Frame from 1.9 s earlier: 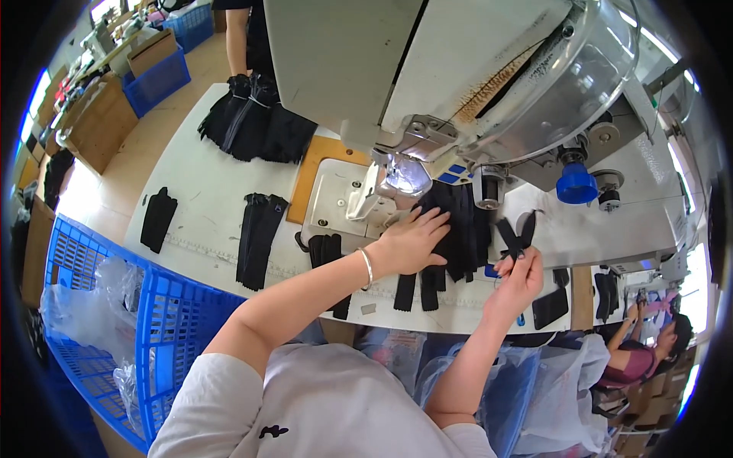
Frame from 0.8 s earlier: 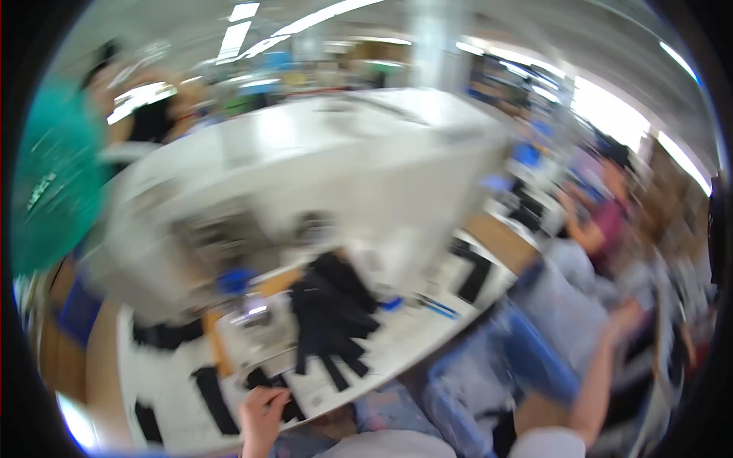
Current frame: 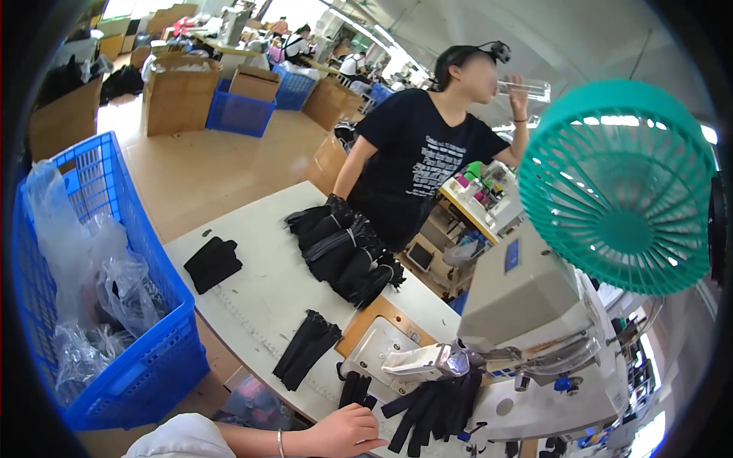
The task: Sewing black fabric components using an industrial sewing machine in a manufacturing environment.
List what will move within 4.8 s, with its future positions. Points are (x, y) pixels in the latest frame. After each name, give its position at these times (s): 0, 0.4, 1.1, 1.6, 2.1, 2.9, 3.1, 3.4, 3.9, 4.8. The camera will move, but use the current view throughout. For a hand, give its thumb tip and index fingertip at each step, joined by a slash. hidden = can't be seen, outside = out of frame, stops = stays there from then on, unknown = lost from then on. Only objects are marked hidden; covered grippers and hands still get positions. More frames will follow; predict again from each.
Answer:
black zipper strip: hidden hidden hidden hidden outside outside hidden hidden hidden (374, 456)
left hand: (383, 447)/(369, 440) (368, 440)/(357, 436) (376, 438)/(372, 433) outside outside (395, 455)/(391, 441) (385, 404)/(385, 389) (374, 401)/(374, 387) (367, 398)/(364, 383) (368, 391)/(371, 380)
right hand: (603, 438)/(606, 436) outside outside outside outside outside outside outside outside (377, 447)/(381, 445)

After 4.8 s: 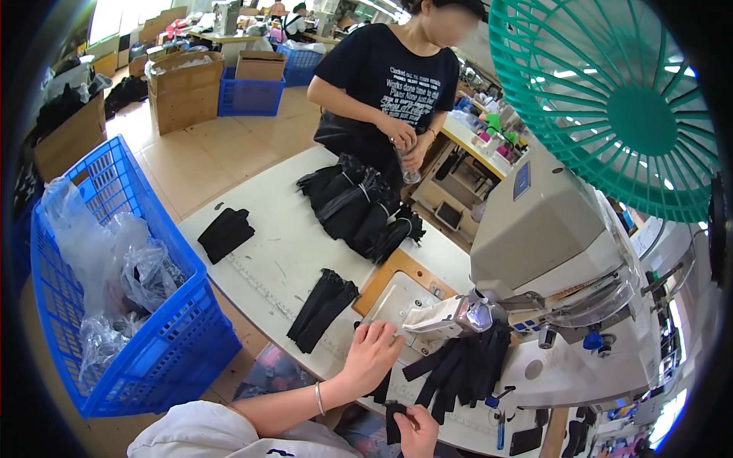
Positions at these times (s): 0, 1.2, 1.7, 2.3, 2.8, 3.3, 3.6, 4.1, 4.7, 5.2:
black zipper strip: (394, 423) (461, 381) (468, 378) (468, 356) (467, 346) (468, 343) (460, 341) (459, 347) (470, 325) (469, 308)
left hand: (390, 352)/(393, 339) (434, 363)/(437, 348) (440, 354)/(442, 342) (453, 315)/(450, 315) (457, 300)/(453, 304) (453, 310)/(448, 305) (429, 341)/(424, 335) (435, 336)/(428, 340) (457, 294)/(452, 299) (450, 265)/(445, 272)
right hand: (398, 414)/(402, 411) (437, 370)/(440, 371) (444, 362)/(445, 364) (447, 338)/(439, 345) (457, 321)/(450, 326) (449, 331)/(447, 333) (427, 359)/(427, 356) (424, 362)/(421, 368) (456, 324)/(449, 332) (465, 396)/(458, 383)

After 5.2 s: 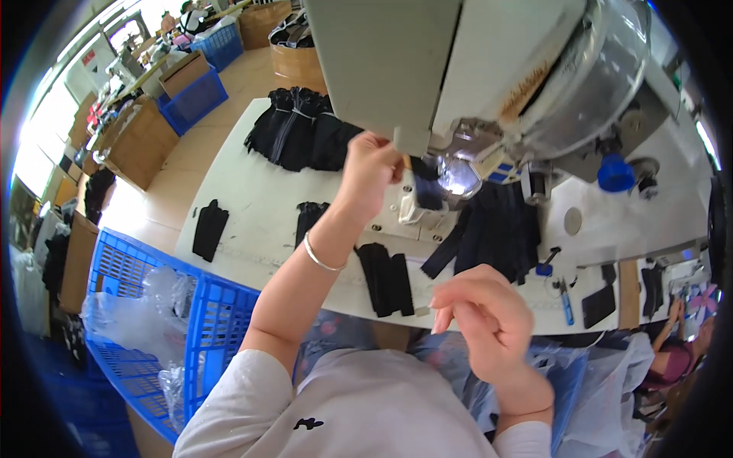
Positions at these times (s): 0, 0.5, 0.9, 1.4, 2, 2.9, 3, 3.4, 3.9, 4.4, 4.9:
black zipper strip: (421, 181) (320, 260) (320, 261) (320, 261) hidden hidden hidden hidden hidden hidden hidden
black zipper strip: hidden hidden hidden hidden hidden hidden hidden (518, 199) (580, 201) (461, 318) (447, 313)
left hand: (404, 137)/(403, 147) (322, 251)/(316, 247) (315, 251)/(305, 235) (324, 252)/(311, 228) (326, 254)/(317, 236) (387, 342)/(362, 355) (403, 347)/(370, 352) (475, 310)/(495, 288) (519, 250)/(521, 223) (458, 314)/(451, 301) (418, 278)/(404, 255)
right hand: (461, 300)/(435, 289) (358, 405)/(317, 431) (377, 411)/(336, 405) (408, 440)/(387, 408) (383, 395)/(370, 387) (490, 227)/(499, 208) (497, 227)/(506, 204) (509, 218)/(511, 204) (579, 207)/(576, 204) (475, 316)/(477, 316) (451, 314)/(453, 315)

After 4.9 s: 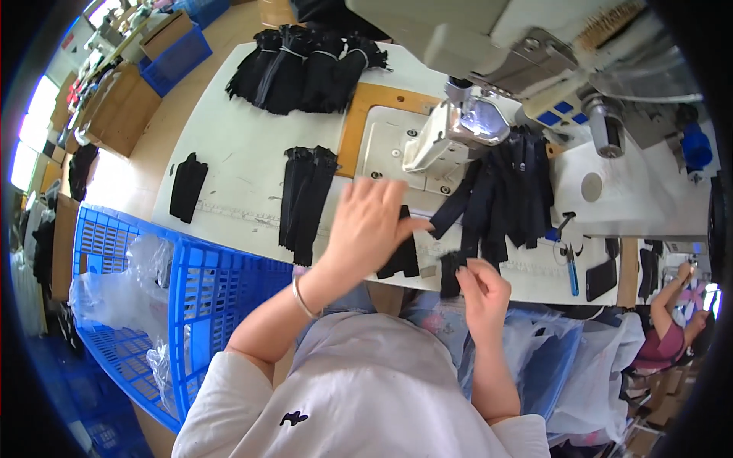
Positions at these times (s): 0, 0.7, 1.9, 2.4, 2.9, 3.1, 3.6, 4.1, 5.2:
black zipper strip: (452, 273) (453, 271) (450, 238) (445, 193) (443, 191) (443, 183) (439, 184) (441, 183) (396, 118)
left hand: (421, 231)/(406, 205) (443, 217)/(440, 217) (443, 197)/(445, 178) (445, 112)/(440, 114) (444, 114)/(436, 113) (445, 164)/(430, 155) (439, 156)/(426, 162) (443, 148)/(432, 158) (381, 76)/(381, 88)
right hand: (457, 274)/(458, 274) (453, 248)/(457, 241) (452, 221)/(452, 226) (452, 152)/(452, 162) (455, 148)/(453, 160) (450, 178)/(451, 175) (438, 205)/(438, 201) (445, 200)/(444, 210) (510, 185)/(517, 173)

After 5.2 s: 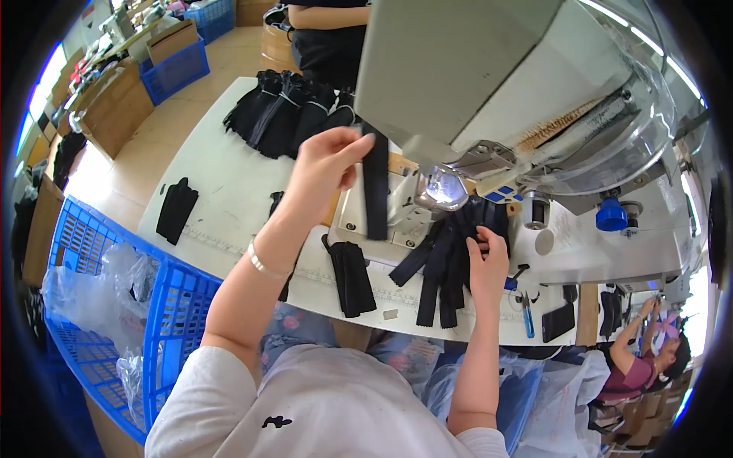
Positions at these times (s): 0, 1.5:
left hand: (368, 143)/(366, 153) (434, 292)/(430, 269)
right hand: (472, 241)/(480, 231) (494, 253)/(491, 241)

